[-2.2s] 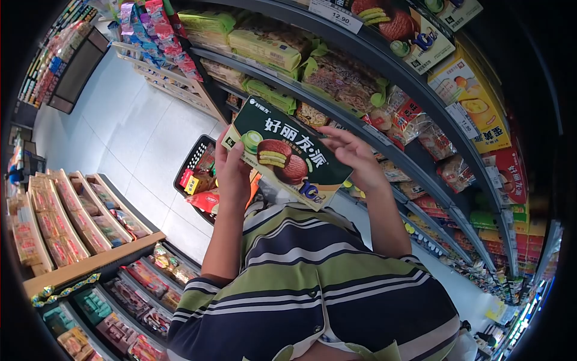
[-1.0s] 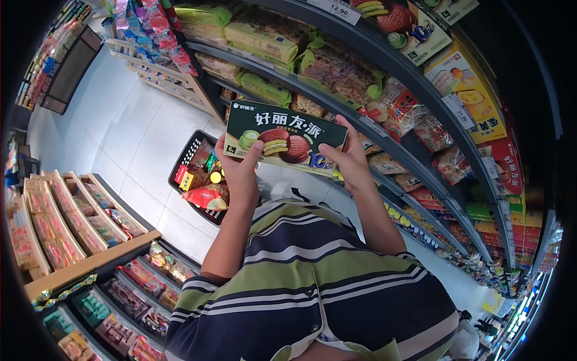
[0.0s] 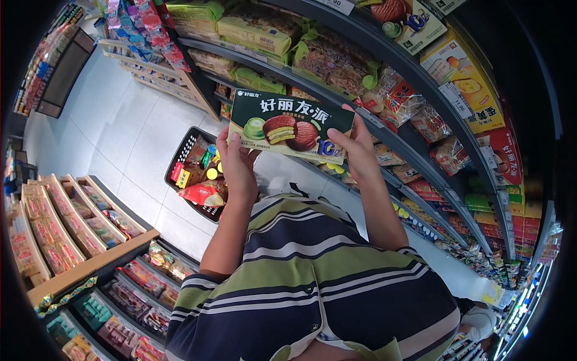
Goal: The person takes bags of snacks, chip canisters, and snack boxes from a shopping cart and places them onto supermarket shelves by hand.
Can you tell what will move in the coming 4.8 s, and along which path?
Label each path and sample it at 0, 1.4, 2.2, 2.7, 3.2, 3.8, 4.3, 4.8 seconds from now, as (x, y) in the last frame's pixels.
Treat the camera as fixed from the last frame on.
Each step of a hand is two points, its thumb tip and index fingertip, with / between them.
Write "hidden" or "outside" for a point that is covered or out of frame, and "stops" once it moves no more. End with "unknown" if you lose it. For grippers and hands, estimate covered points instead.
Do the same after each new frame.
green Orion matcha pie box: (290, 125) (320, 90) outside outside stops
left hand: (233, 133)/(233, 125) (235, 122)/(238, 109) (251, 137)/(257, 139) (258, 137)/(262, 140) (259, 142)/(262, 144) (256, 146)/(259, 148) stops
right hand: (329, 130)/(342, 108) (384, 95)/(388, 66) outside (460, 1)/outside outside (451, 12)/(458, 0) (450, 26)/(455, 5) (450, 29)/(452, 6)

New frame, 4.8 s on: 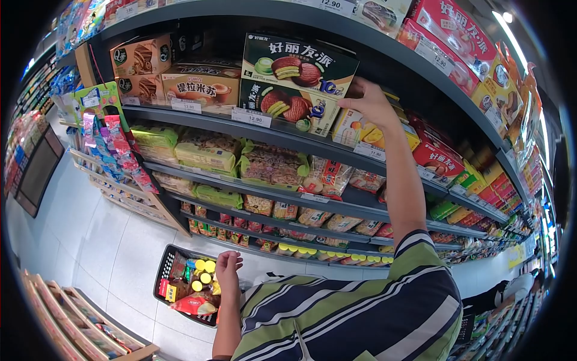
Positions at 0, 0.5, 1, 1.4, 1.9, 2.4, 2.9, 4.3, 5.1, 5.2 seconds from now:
green Orion matcha pie box: (298, 65) (300, 66) (299, 66) (300, 65) (312, 64) stops
tan tiramisu cake box: (213, 285) (213, 285) (213, 285) (213, 285) (213, 285) (213, 285) (213, 285) (197, 279) (224, 231) (232, 228)
left hand: (232, 252)/(234, 254) (229, 252)/(232, 253) (231, 252)/(233, 254) (231, 251)/(233, 252) (228, 253)/(231, 254) (218, 276)/(221, 279) (216, 268)/(206, 278) (201, 286)/(189, 289) (197, 255)/(222, 247) (202, 252)/(229, 246)
right hand: (340, 104)/(339, 81) (341, 104)/(339, 81) (341, 103)/(342, 81) (340, 104)/(341, 82) (339, 100)/(339, 88) (330, 135)/(338, 124) (287, 275)/(285, 264) (293, 271)/(292, 265) (267, 236)/(265, 229) (271, 226)/(271, 215)

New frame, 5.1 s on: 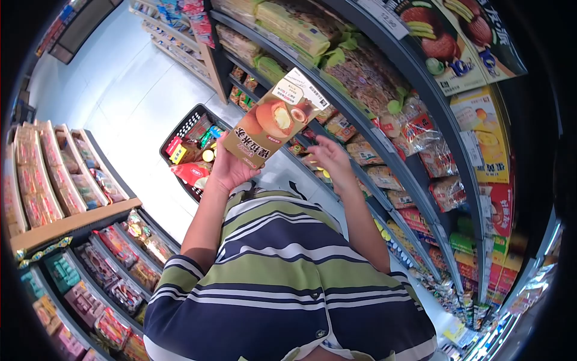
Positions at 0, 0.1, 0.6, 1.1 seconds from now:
tan tiramisu cake box: (275, 118) (287, 121) (300, 144) (309, 137)
left hand: (225, 130)/(259, 134) (234, 129)/(268, 137) (240, 119)/(269, 136) (265, 131)/(266, 114)
right hand: (317, 148)/(318, 139) (330, 142)/(333, 129) (343, 145)/(341, 134) (341, 152)/(338, 145)

